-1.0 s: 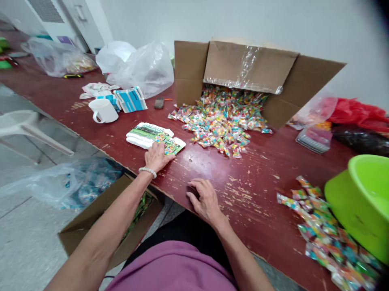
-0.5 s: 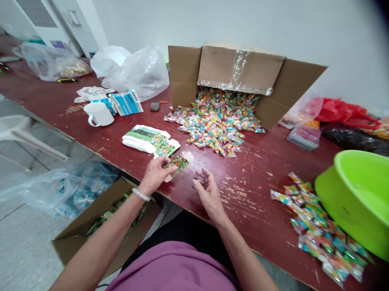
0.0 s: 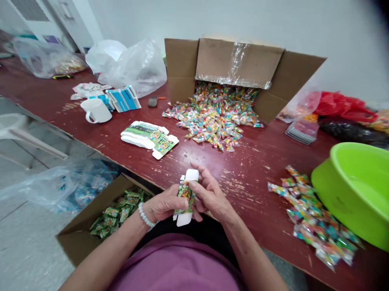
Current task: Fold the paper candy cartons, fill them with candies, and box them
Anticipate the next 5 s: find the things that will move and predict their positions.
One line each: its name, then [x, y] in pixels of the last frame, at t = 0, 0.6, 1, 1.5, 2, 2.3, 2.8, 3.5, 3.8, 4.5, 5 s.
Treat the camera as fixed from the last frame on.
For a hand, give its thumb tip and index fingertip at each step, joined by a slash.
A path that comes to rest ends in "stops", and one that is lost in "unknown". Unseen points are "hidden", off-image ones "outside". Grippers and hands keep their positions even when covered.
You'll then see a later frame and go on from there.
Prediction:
green printed candy carton: [186, 197] [190, 181] [193, 186] [190, 200] [188, 199] [189, 199] [190, 197] [180, 176] [173, 170] [191, 191] [189, 190]
clear-wrapped colorful candy: hidden hidden hidden hidden hidden hidden hidden [222, 144] [216, 157] [198, 177] [198, 185]
left hand: [190, 208]/[201, 205] [200, 190]/[199, 186] [195, 189]/[189, 171] [194, 188]/[191, 177] [189, 176]/[200, 180] [190, 178]/[200, 183] [194, 176]/[202, 177] [187, 172]/[180, 166] [177, 167]/[171, 158] [197, 199]/[201, 181] [192, 200]/[199, 189]
right hand: [191, 182]/[190, 166] [198, 180]/[197, 185] [202, 178]/[201, 173] [197, 182]/[198, 182] [195, 184]/[195, 186] [195, 179]/[196, 183] [197, 181]/[194, 180] [218, 148]/[218, 143] [216, 157]/[214, 158] [204, 175]/[200, 171] [202, 178]/[196, 181]

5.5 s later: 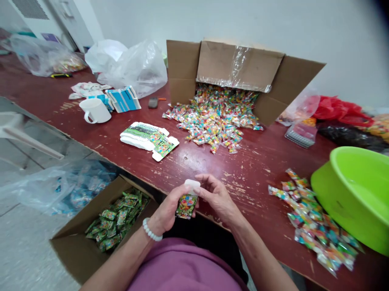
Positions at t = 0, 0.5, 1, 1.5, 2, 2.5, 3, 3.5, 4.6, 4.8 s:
green printed candy carton: [165, 147] [165, 147] [165, 147] [165, 147] [165, 147] [166, 148] [171, 156] [187, 191] [193, 196] [193, 198]
left hand: [190, 185]/[197, 192] [190, 178]/[197, 188] [191, 179]/[200, 190] [186, 177]/[191, 183] [133, 162]/[130, 154] [166, 154]/[157, 147] [168, 154]/[164, 156] [188, 197]/[192, 193] [197, 208]/[192, 218] [198, 209]/[195, 217]
right hand: [195, 189]/[196, 178] [192, 193]/[192, 195] [192, 192]/[194, 195] [181, 212]/[181, 184] [183, 194]/[184, 183] [184, 192]/[181, 188] [187, 186]/[187, 179] [193, 179]/[190, 178] [196, 197]/[197, 184] [196, 198]/[198, 196]

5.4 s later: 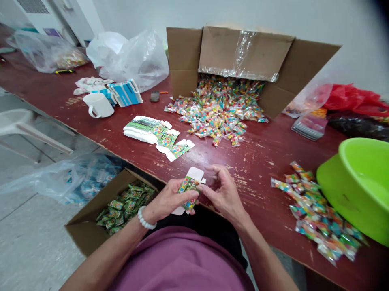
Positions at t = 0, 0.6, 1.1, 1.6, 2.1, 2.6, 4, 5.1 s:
green printed candy carton: [189, 191] [196, 181] [198, 191] [196, 197] [191, 197] [193, 195] [199, 187] [196, 195]
left hand: [202, 195]/[199, 195] [199, 186]/[190, 166] [199, 189]/[196, 177] [198, 184]/[196, 177] [192, 172]/[205, 175] [196, 173]/[208, 181] [199, 193]/[199, 180] [198, 175]/[205, 184]
right hand: [198, 186]/[204, 177] [201, 180]/[207, 169] [203, 181]/[204, 175] [201, 182]/[202, 178] [200, 184]/[199, 187] [200, 181]/[200, 187] [210, 168]/[211, 169] [201, 178]/[200, 180]

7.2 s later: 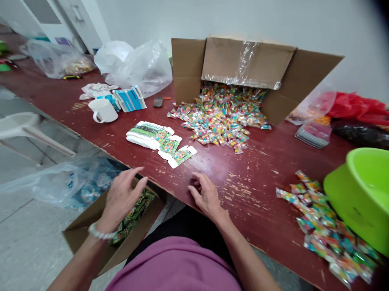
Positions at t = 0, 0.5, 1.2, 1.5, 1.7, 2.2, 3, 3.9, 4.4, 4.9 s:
green printed candy carton: [182, 156] [185, 155] [194, 210] [191, 204] [193, 203] [196, 194] [196, 208] [197, 208] [195, 191] [183, 185]
clear-wrapped colorful candy: hidden hidden hidden hidden hidden hidden hidden [243, 152] [241, 149] [222, 167]
left hand: [146, 179]/[144, 169] [185, 157]/[180, 153] [199, 221]/[207, 222] [204, 216]/[205, 213] [208, 206]/[206, 205] [200, 196]/[187, 171] [199, 192]/[196, 184] [196, 183]/[209, 199] [202, 184]/[199, 174] [186, 180]/[181, 171]
right hand: [192, 187]/[191, 176] [192, 187]/[188, 183] [197, 192]/[194, 180] [198, 198]/[198, 176] [199, 195]/[193, 193] [204, 187]/[208, 174] [205, 190]/[204, 192] [203, 188]/[203, 193] [230, 155]/[228, 152] [220, 172]/[219, 164]

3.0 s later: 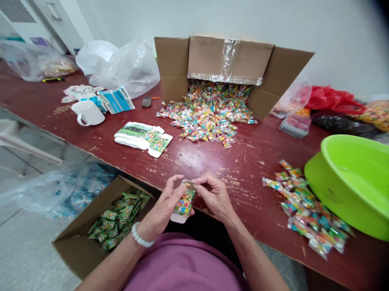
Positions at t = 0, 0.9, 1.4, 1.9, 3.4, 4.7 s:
green printed candy carton: [184, 201] [185, 200] [183, 186] [172, 181] [174, 184] [184, 202]
clear-wrapped colorful candy: hidden [227, 145] [227, 143] [210, 161] [198, 177] hidden
left hand: [187, 186]/[186, 179] [184, 178]/[199, 193] [190, 178]/[188, 169] [176, 176]/[171, 169] [179, 186]/[177, 179] [186, 183]/[194, 184]
right hand: [193, 184]/[193, 186] [191, 182]/[192, 187] [218, 150]/[216, 147] [210, 167]/[209, 159] [205, 179]/[208, 169] [190, 185]/[187, 184]

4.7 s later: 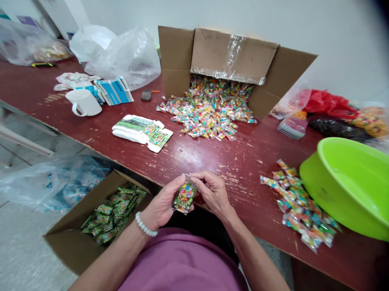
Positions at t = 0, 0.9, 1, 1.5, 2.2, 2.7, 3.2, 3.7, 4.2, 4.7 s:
green printed candy carton: [160, 139] [160, 139] [160, 139] [160, 139] [160, 140] [183, 180] [183, 192] [184, 192] [182, 199] [179, 193]
left hand: [187, 178]/[194, 180] [181, 171]/[193, 175] [180, 171]/[189, 173] [125, 176]/[116, 165] [164, 146]/[154, 142] [180, 181]/[179, 183] [192, 218]/[197, 208] [193, 202]/[191, 215] [190, 202]/[193, 215] [194, 200]/[192, 200]
right hand: [191, 180]/[188, 180] [178, 204]/[180, 183] [176, 213]/[182, 178] [174, 195]/[184, 166] [180, 190]/[177, 187] [195, 169]/[195, 162] [185, 187]/[192, 160] [187, 191]/[187, 181] [191, 196]/[190, 194] [189, 190]/[191, 181]

